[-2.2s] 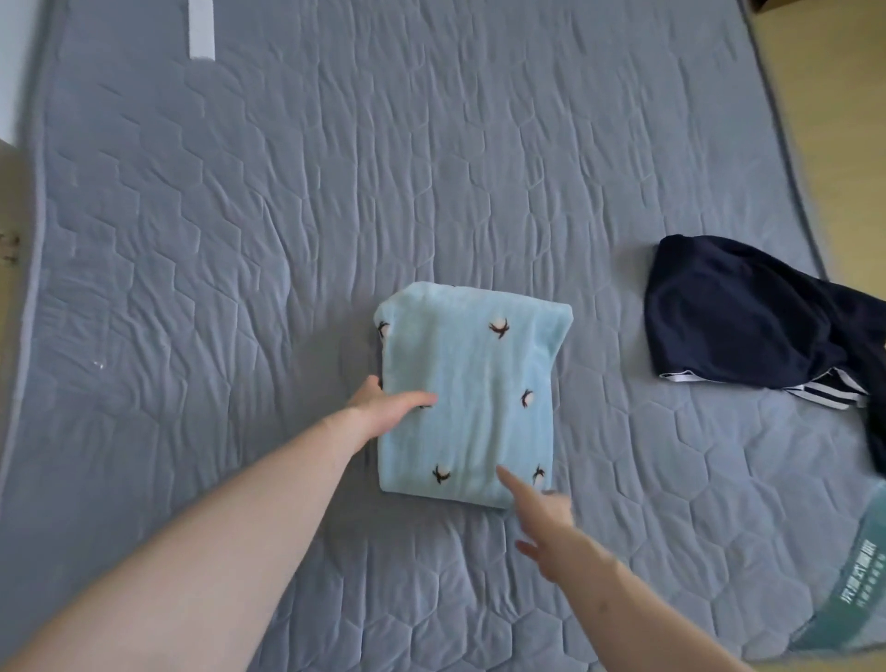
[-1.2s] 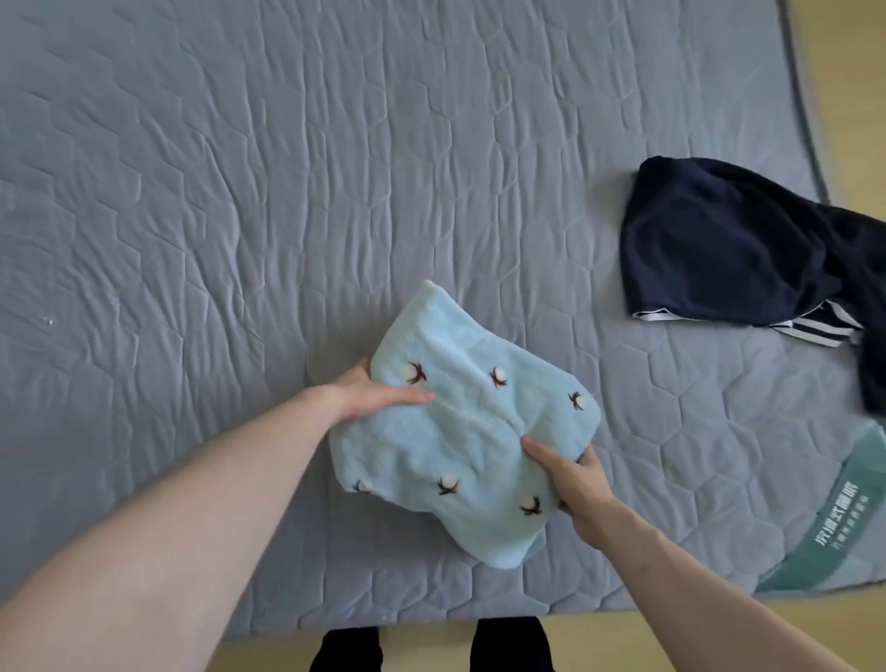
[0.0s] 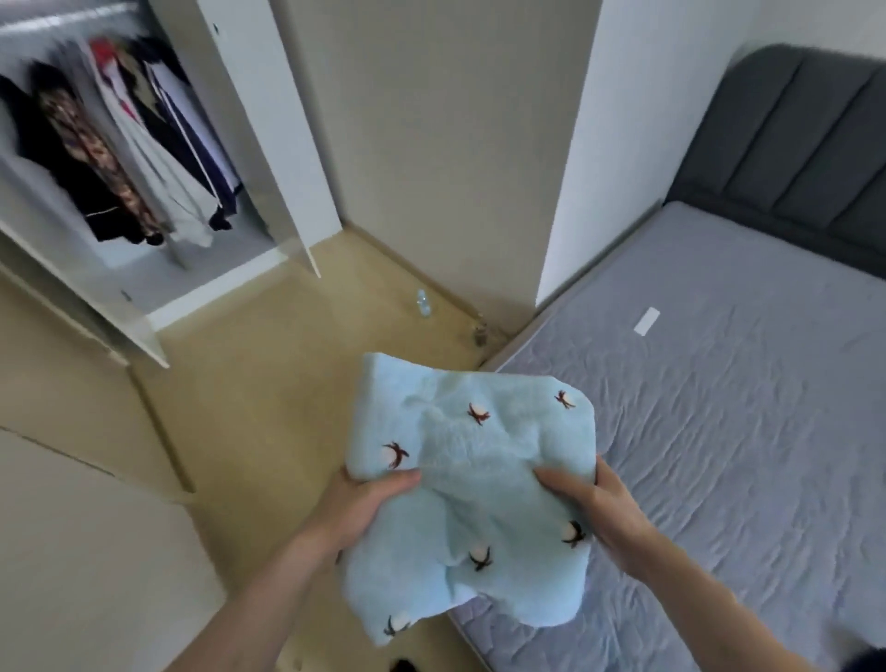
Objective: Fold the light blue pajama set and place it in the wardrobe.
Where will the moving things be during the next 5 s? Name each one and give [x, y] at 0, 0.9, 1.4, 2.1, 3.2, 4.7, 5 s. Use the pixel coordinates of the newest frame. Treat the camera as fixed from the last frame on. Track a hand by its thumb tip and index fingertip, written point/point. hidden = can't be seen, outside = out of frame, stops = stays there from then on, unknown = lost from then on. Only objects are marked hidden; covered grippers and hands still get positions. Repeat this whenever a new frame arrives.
folded light blue pajamas: [471, 492] [55, 139] outside outside outside outside outside
left hand: [422, 484]/[414, 466] [70, 189]/[72, 194] outside outside outside outside outside
right hand: [537, 474]/[539, 452] [175, 164]/[185, 152] [73, 62]/[87, 68] outside outside outside outside

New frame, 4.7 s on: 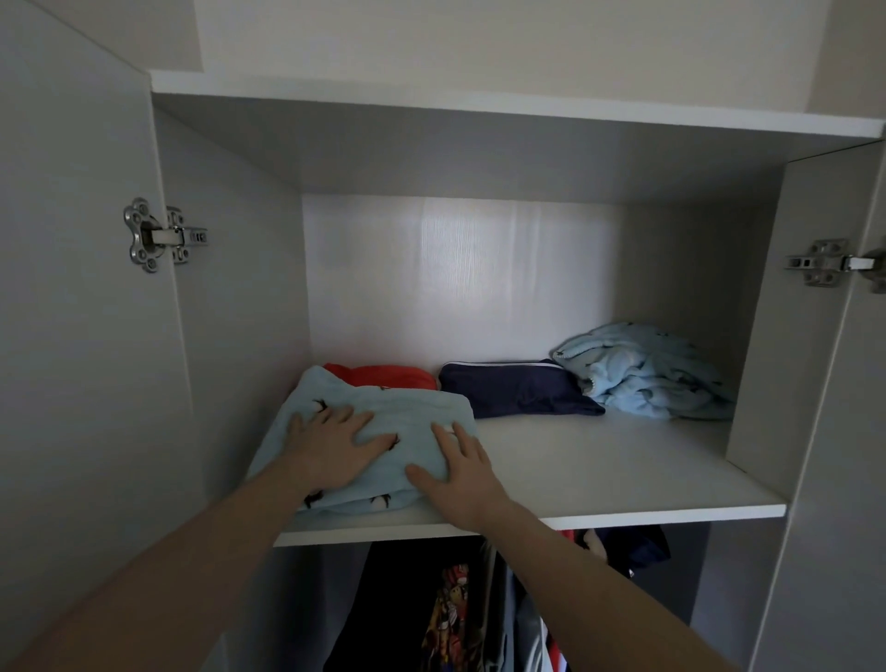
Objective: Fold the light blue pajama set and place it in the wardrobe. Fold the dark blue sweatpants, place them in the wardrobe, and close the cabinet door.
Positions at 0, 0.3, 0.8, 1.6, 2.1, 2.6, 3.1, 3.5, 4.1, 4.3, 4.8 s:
folded light blue pajamas: [371, 436] [373, 449] [432, 538] hidden hidden hidden hidden hidden hidden hidden hidden
left hand: [392, 432]/[370, 406] [397, 441]/[383, 422] outside unknown
right hand: [408, 465]/[435, 421] [442, 489]/[466, 439] outside unknown

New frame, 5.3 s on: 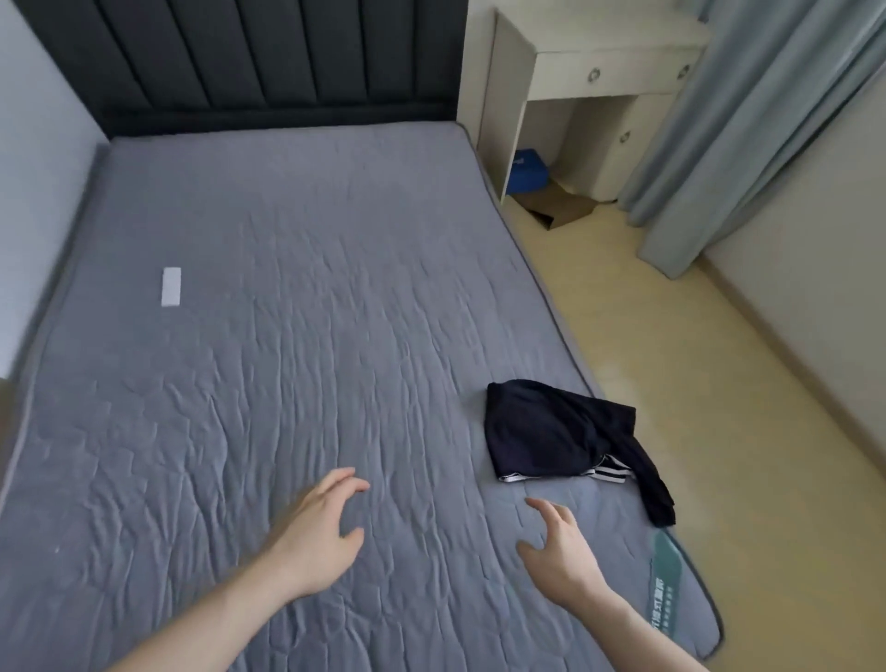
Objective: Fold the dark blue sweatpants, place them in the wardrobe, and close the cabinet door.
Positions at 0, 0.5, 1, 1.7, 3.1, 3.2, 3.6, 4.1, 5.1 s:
dark blue sweatpants with white stripes: [568, 435] [568, 435] [543, 443] [149, 661] outside outside outside outside outside
left hand: [361, 522]/[369, 481] [381, 512]/[387, 486] [346, 506]/[354, 478] outside outside outside outside unknown
right hand: [523, 540]/[528, 498] [486, 495]/[498, 470] [484, 448]/[477, 442] outside unknown

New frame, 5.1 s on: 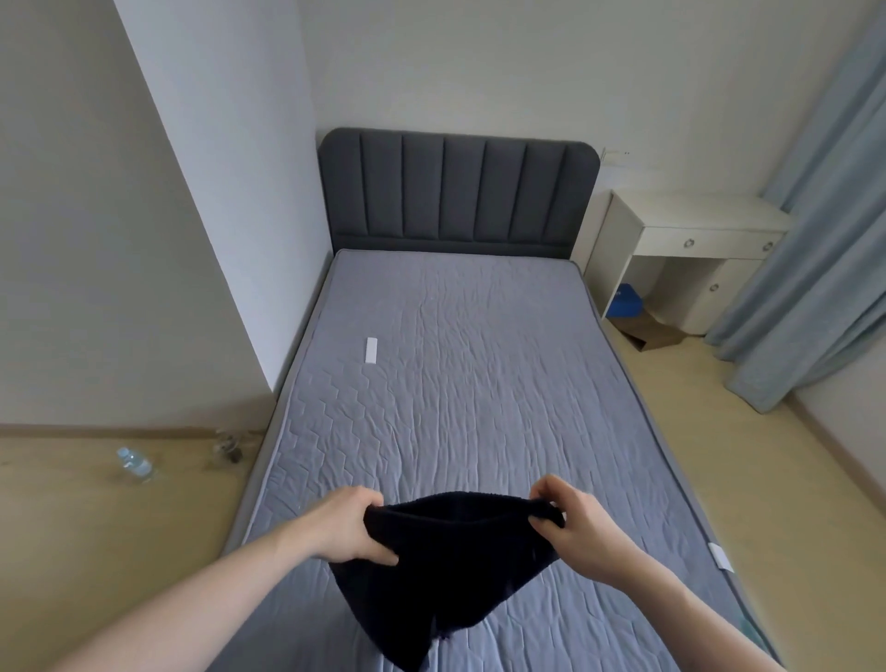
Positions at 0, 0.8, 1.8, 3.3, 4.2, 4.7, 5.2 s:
dark blue sweatpants with white stripes: [443, 568] [514, 253] [485, 503] [506, 529] [496, 525] [509, 522] [501, 508]
left hand: [400, 561]/[365, 530] [450, 50]/[440, 67] [445, 577]/[437, 584] outside [443, 523]/[430, 506] [474, 500]/[439, 475] [473, 505]/[434, 470]
right hand: [535, 516]/[538, 515] [657, 93]/[663, 82] [556, 590]/[551, 581] [598, 659]/[585, 651] [500, 518]/[500, 519] [541, 534]/[546, 519] [454, 458]/[457, 443]

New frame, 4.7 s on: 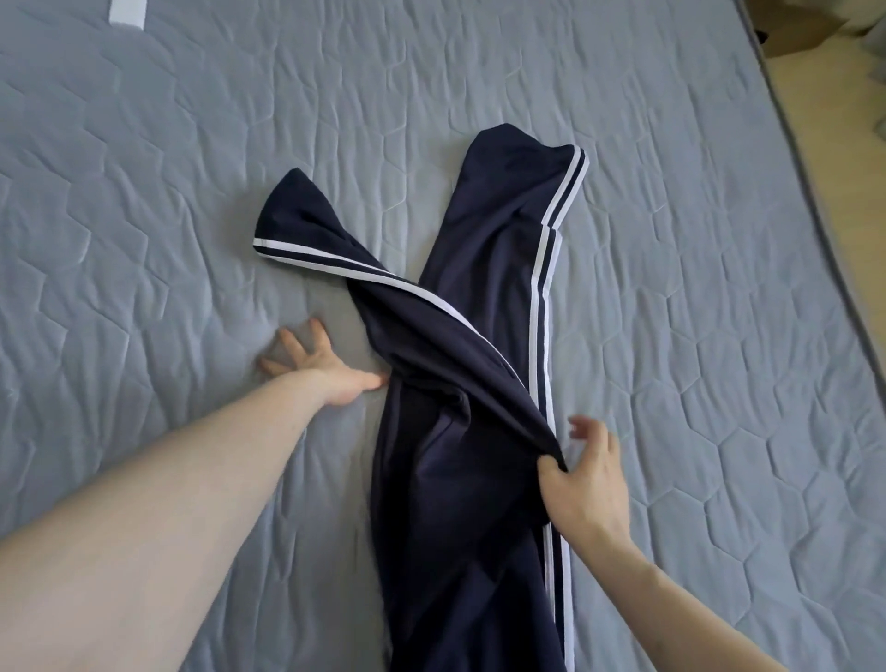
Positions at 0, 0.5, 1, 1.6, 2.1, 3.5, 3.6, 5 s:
dark blue sweatpants with white stripes: [471, 430] [453, 399] [477, 353] [481, 386] [483, 452] [499, 508] [506, 461] [474, 580]
left hand: [392, 374]/[311, 316] [393, 379]/[296, 304] [368, 384]/[298, 305] [398, 385]/[295, 301] [374, 479]/[312, 420] outside/[386, 662] [441, 576]/[413, 562] outside
right hand: [549, 463]/[564, 425] [335, 278]/[347, 236] [551, 172]/[545, 176] [552, 289]/[566, 290] [536, 564]/[535, 581] outside [615, 642]/[625, 606] outside

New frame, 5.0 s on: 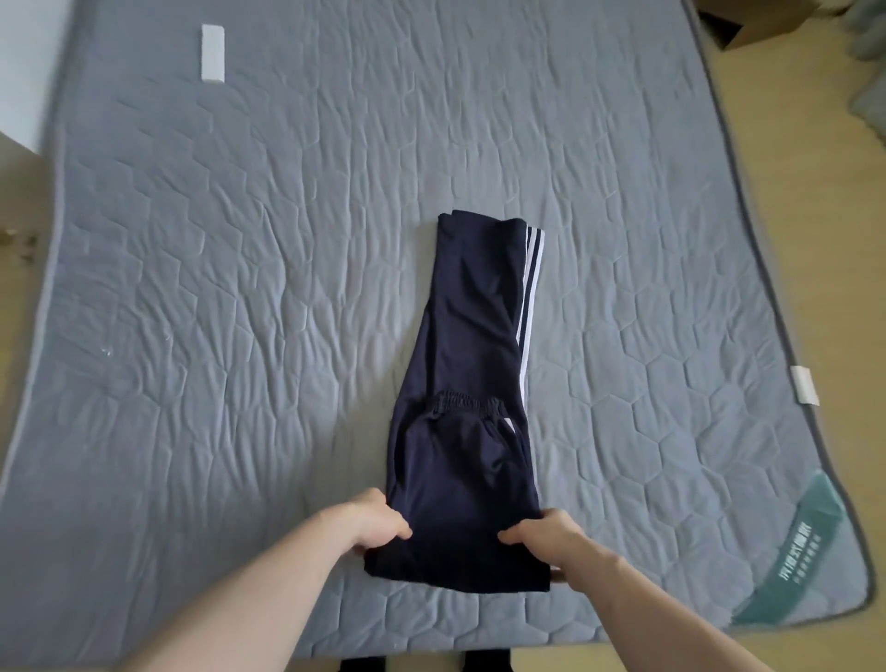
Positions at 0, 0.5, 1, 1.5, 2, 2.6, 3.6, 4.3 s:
dark blue sweatpants with white stripes: [464, 436] [459, 512] [459, 406] [461, 394] [458, 404] [458, 453] outside hidden
left hand: [409, 533]/[385, 514] [398, 575]/[382, 572] [416, 320]/[415, 332] [434, 437]/[408, 485] [431, 456]/[416, 464] [417, 467]/[400, 461] outside unknown
right hand: [503, 543]/[512, 538] [524, 589]/[535, 602] [545, 333]/[539, 355] [482, 345]/[528, 294] [483, 367]/[495, 348] [498, 436]/[508, 418] outside/[45, 514] unknown

